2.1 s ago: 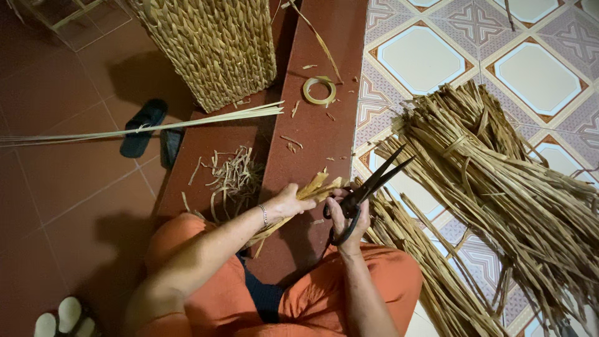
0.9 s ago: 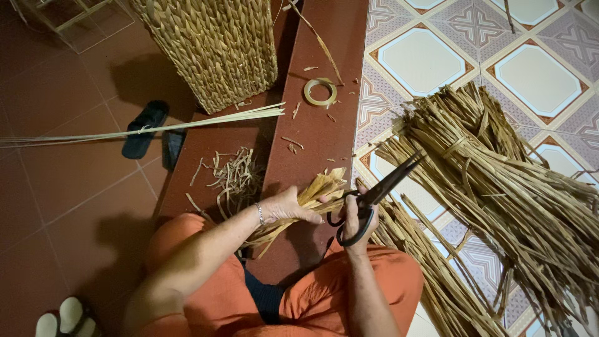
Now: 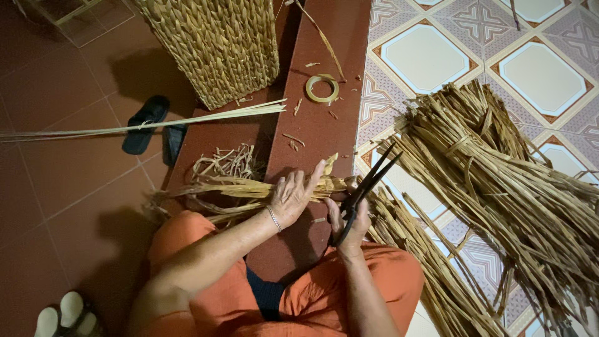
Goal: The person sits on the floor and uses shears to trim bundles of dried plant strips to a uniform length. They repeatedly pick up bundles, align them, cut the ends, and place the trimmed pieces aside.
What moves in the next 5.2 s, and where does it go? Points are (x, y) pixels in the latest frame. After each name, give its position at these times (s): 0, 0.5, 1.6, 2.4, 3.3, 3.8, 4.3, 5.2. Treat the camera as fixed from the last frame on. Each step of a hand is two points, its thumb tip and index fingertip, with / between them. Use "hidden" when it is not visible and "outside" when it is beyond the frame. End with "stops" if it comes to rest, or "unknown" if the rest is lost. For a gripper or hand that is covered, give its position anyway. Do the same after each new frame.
black metal shears: (358, 195) (363, 195) (339, 197) (319, 199) (324, 200) (322, 198) (323, 201) (327, 194)
bundle of dried plant strips: (267, 190) (303, 204) (294, 188) (285, 181) (289, 187) stops
left hand: (304, 187)/(320, 162) (322, 224)/(313, 176) (311, 181)/(314, 190) (303, 166)/(305, 167) (310, 180)/(313, 179) (308, 175)/(311, 177) (311, 178)/(313, 180) (317, 185)/(306, 154)
right hand: (329, 199)/(349, 189) (340, 196)/(353, 186) (327, 208)/(331, 193) (317, 211)/(315, 194) (324, 205)/(313, 201) (326, 209)/(311, 193) (325, 207)/(312, 203) (325, 207)/(337, 191)

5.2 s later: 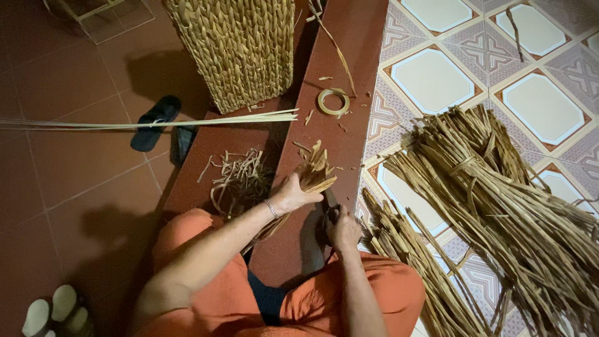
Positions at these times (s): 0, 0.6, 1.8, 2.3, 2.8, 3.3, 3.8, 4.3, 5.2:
black metal shears: (331, 206) (328, 213) (329, 222) (329, 222) (329, 222) (328, 211) (332, 196) (326, 207) (325, 210)
bundle of dried plant strips: (298, 194) (289, 190) (300, 207) (295, 207) (292, 201) (284, 188) (283, 186) (285, 191) (286, 195)
left hand: (324, 196)/(315, 165) (297, 181)/(301, 171) (318, 206)/(301, 202) (321, 209)/(317, 210) (319, 195)/(313, 199) (309, 180)/(308, 180) (305, 173)/(304, 174) (311, 180)/(307, 175) (314, 191)/(308, 189)
right hand: (329, 219)/(341, 203) (324, 218)/(334, 212) (335, 202)/(341, 189) (347, 201)/(351, 191) (352, 199)/(350, 192) (332, 227)/(342, 213) (334, 205)/(326, 202) (330, 213)/(318, 205) (319, 216)/(333, 204)

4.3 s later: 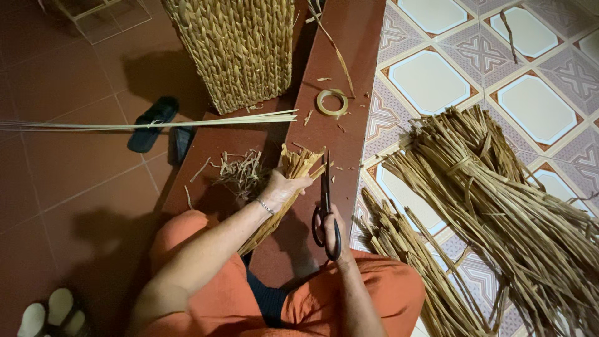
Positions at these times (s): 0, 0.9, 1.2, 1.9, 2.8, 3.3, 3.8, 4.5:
black metal shears: (326, 206) (324, 209) (323, 208) (328, 224) stops
bundle of dried plant strips: (284, 191) (285, 195) (285, 199) (287, 204) (240, 173) (383, 173) (463, 235) (469, 251)
left hand: (311, 179)/(306, 175) (313, 190)/(307, 189) (312, 194)/(310, 192) (311, 200)/(305, 196) (184, 130)/(194, 152) (273, 96)/(274, 98) (396, 176)/(389, 175) (381, 206)/(382, 204)
right hand: (330, 212)/(318, 205) (318, 216)/(331, 203) (318, 224)/(333, 204) (335, 196)/(348, 173) (271, 209)/(275, 189) (486, 213)/(476, 200) (513, 296)/(512, 289) (419, 256)/(430, 255)

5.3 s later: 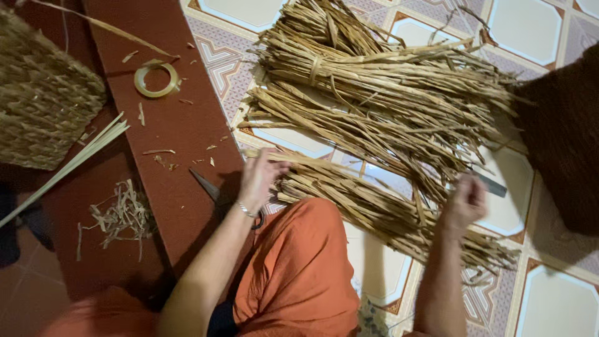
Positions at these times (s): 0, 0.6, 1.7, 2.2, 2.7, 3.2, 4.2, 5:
thin bunch of dried plant strips: (314, 167) (173, 135) (174, 213) (183, 202) (199, 217) (175, 184) (158, 188) (121, 206)
left hand: (265, 150)/(275, 151) (102, 136)/(127, 136) (187, 180)/(198, 183) (195, 159)/(203, 153) (223, 173)/(220, 187) (168, 155)/(179, 161) (141, 152)/(149, 159) (95, 169)/(114, 167)
right hand: (464, 176)/(461, 176) (519, 222)/(547, 222) (270, 198)/(261, 183) (221, 242)/(196, 225) (199, 260)/(173, 257) (229, 208)/(231, 190) (241, 170)/(244, 178) (256, 178)/(256, 175)

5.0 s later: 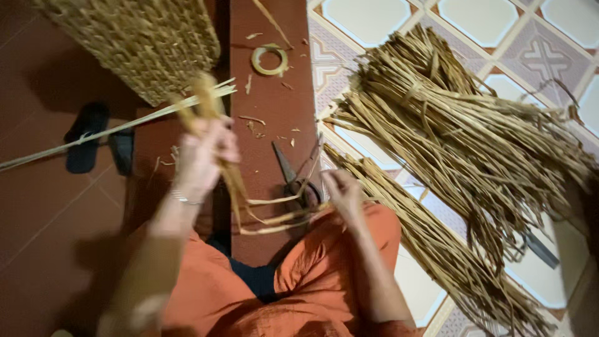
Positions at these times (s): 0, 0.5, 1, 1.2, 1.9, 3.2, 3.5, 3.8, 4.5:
thin bunch of dried plant strips: (223, 159) (157, 152) (205, 161) (214, 164) (258, 176) (260, 161) (260, 159) (249, 150) (246, 144)
handful of dried plant strips: hidden hidden (406, 198) (407, 192) (369, 152) (294, 150) (290, 147) (292, 160) (290, 172)
left hand: (218, 122)/(230, 125) (151, 121)/(151, 131) (211, 128)/(221, 129) (227, 134)/(236, 136) (285, 152)/(289, 158) (283, 150)/(280, 153) (280, 151)/(279, 154) (262, 125)/(257, 132) (254, 122)/(259, 125)
right hand: (326, 177)/(325, 174) (375, 199)/(389, 182) (394, 185)/(401, 181) (397, 177)/(398, 179) (360, 132)/(356, 135) (290, 138)/(291, 134) (287, 140)/(287, 136) (287, 150)/(288, 148) (284, 160)/(283, 159)

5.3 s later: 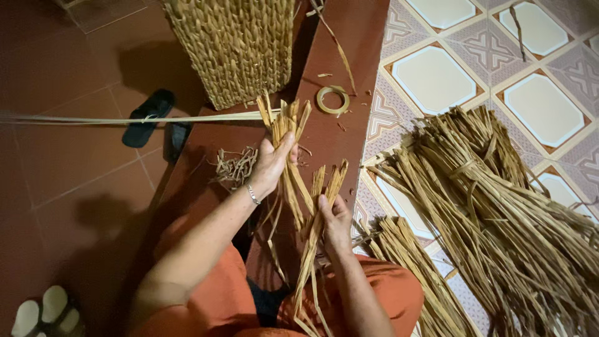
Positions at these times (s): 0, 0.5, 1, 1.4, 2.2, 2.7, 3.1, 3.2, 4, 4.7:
black metal shears: (324, 214) (324, 214) (324, 214) (324, 214) (323, 222) (324, 213) (341, 209) (343, 208) (351, 209) (354, 209)
thin bunch of dried plant strips: (284, 159) (276, 168) (301, 184) (318, 197) (292, 194) (287, 190) (293, 188) (294, 190) (298, 198) (297, 197)
handful of dried plant strips: (318, 223) (330, 219) (327, 212) hidden hidden hidden hidden hidden hidden hidden
left hand: (294, 135)/(297, 144) (301, 145)/(293, 140) (322, 181)/(316, 181) (333, 192)/(332, 186) (318, 177)/(313, 177) (311, 173)/(308, 174) (315, 176)/(311, 173) (316, 177)/(312, 176) (322, 188)/(314, 188) (322, 188)/(315, 187)
right hand: (321, 199)/(319, 195) (343, 187)/(339, 192) (338, 181)/(336, 186) (349, 191)/(331, 182) (327, 246)/(333, 222) (322, 211)/(332, 200) (344, 211)/(330, 197) (344, 214)/(329, 196) (340, 211)/(332, 203) (342, 217)/(332, 202)

